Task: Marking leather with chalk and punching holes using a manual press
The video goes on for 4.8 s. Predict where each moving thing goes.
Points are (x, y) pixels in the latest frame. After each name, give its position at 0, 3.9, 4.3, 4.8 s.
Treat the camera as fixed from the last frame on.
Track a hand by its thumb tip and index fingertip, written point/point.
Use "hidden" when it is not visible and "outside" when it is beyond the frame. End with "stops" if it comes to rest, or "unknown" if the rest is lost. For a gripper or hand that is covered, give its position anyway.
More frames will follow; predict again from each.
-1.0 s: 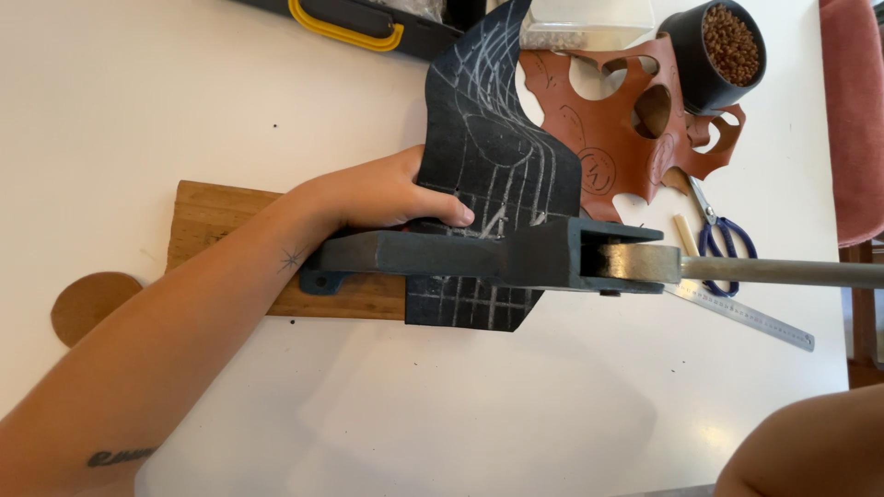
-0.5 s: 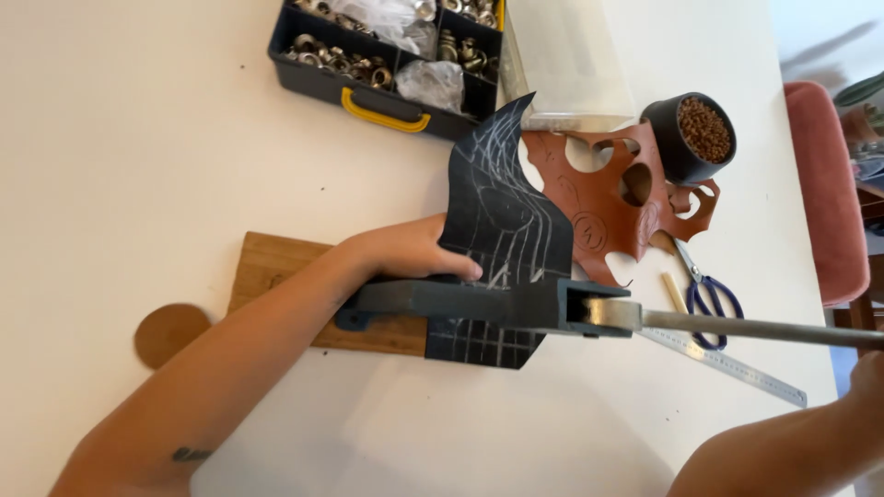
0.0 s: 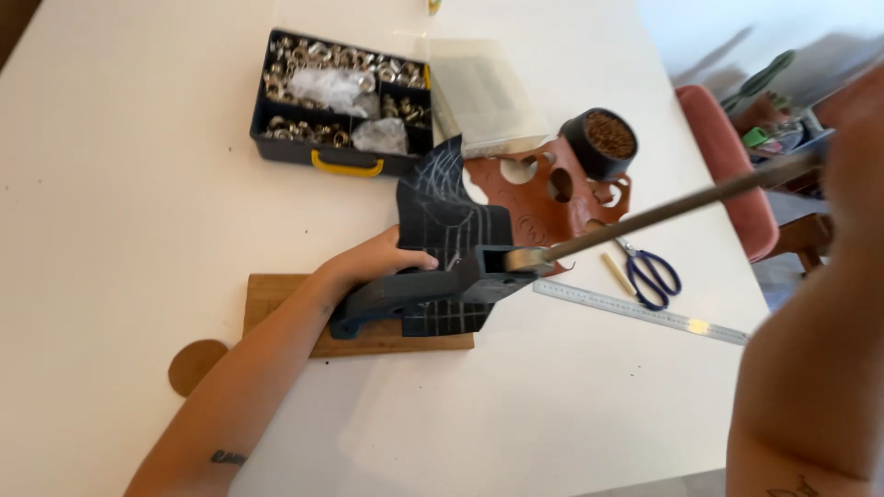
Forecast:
black leather piece with chalk lines: (447, 235) (450, 244) (449, 238) (458, 186)
blue hand press on wooden base: hidden (426, 318) (410, 289) (388, 287)
left hand: (435, 265)/(434, 236) (435, 275)/(449, 254) (431, 270)/(441, 236) (430, 226)/(432, 201)

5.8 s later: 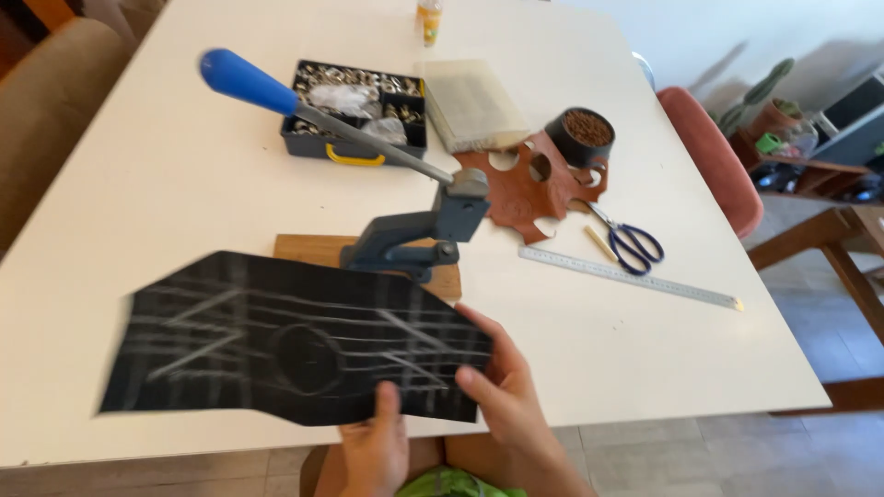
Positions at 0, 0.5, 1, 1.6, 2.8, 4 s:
black leather piece with chalk lines: (297, 342) (457, 357) (475, 361) (485, 376) (456, 371) (469, 371)
left hand: (387, 390)/(361, 361) (362, 391)/(353, 368) (379, 402)/(368, 364) (380, 389)/(387, 363) (352, 399)/(374, 382) (367, 381)/(364, 388)
right hand: (460, 372)/(463, 309) (576, 363)/(570, 348) (593, 362)/(590, 355) (602, 370)/(596, 358) (539, 406)/(528, 378) (581, 377)/(595, 360)

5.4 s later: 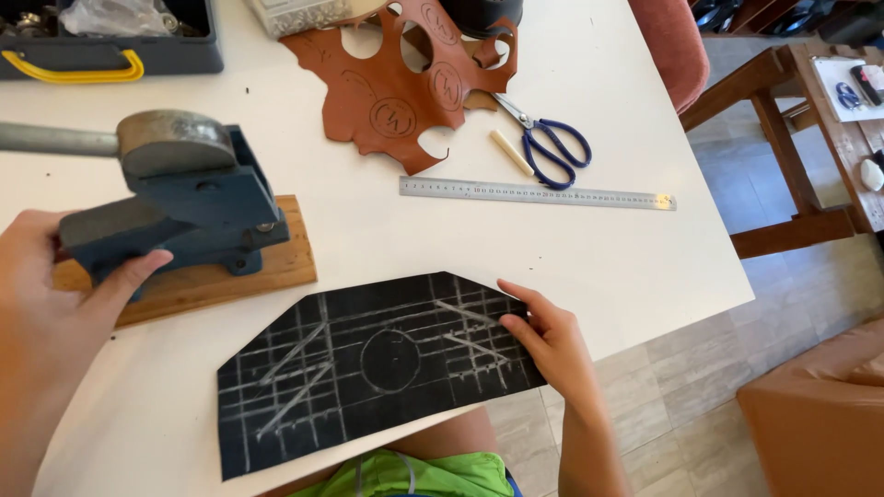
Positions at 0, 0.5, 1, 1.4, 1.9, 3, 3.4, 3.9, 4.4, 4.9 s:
black leather piece with chalk lines: (376, 367) (313, 375) (343, 353) (346, 345) (311, 344) (316, 356) stops
blue hand press on wooden base: (173, 228) (149, 241) (125, 256) stops
steel ruler: (539, 195) (539, 195) (540, 208) (518, 240) (480, 276) (477, 282) stops
right hand: (505, 319)/(501, 285) (439, 316)/(441, 273) (493, 219)/(494, 202) (490, 241)/(465, 223) (431, 295)/(420, 272) (481, 309)/(476, 286) stops

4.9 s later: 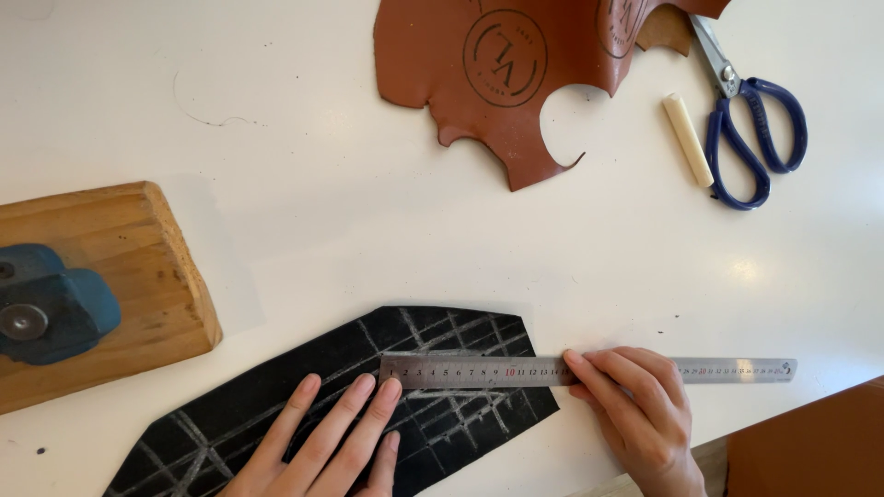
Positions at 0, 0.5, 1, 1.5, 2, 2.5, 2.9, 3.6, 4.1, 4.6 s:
left hand: (394, 459)/(395, 437) (394, 487)/(413, 421) (383, 483)/(410, 423) (383, 474)/(411, 422) (383, 471)/(413, 420) (384, 474)/(413, 421) (381, 466)/(414, 419) (398, 466)/(409, 393) stops

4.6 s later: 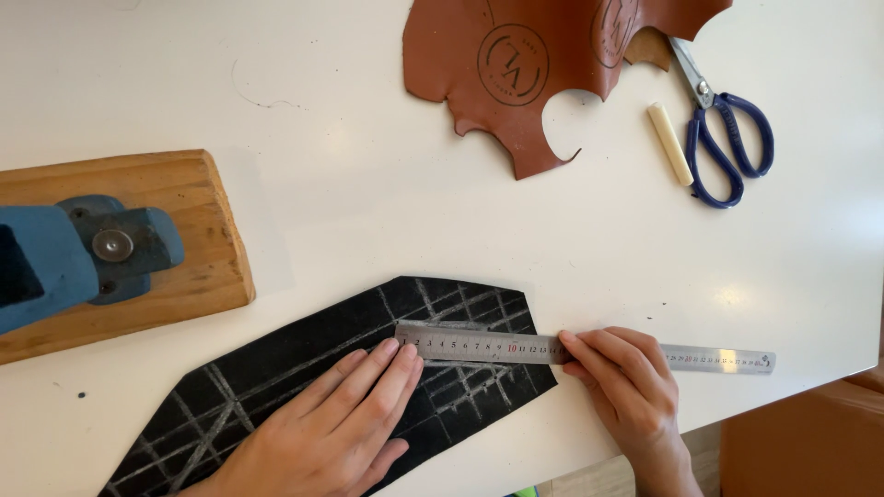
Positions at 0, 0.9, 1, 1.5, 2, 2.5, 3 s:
cream chalk stick: (670, 145) (658, 126) (660, 128) (482, 325) (470, 322) (500, 309) (505, 321)
right hand: (571, 355)/(571, 333) (646, 133)/(676, 119) (664, 122)/(683, 132) (453, 331)/(449, 311) (438, 325)/(442, 311) (471, 313)/(473, 297) (479, 320)/(480, 310)

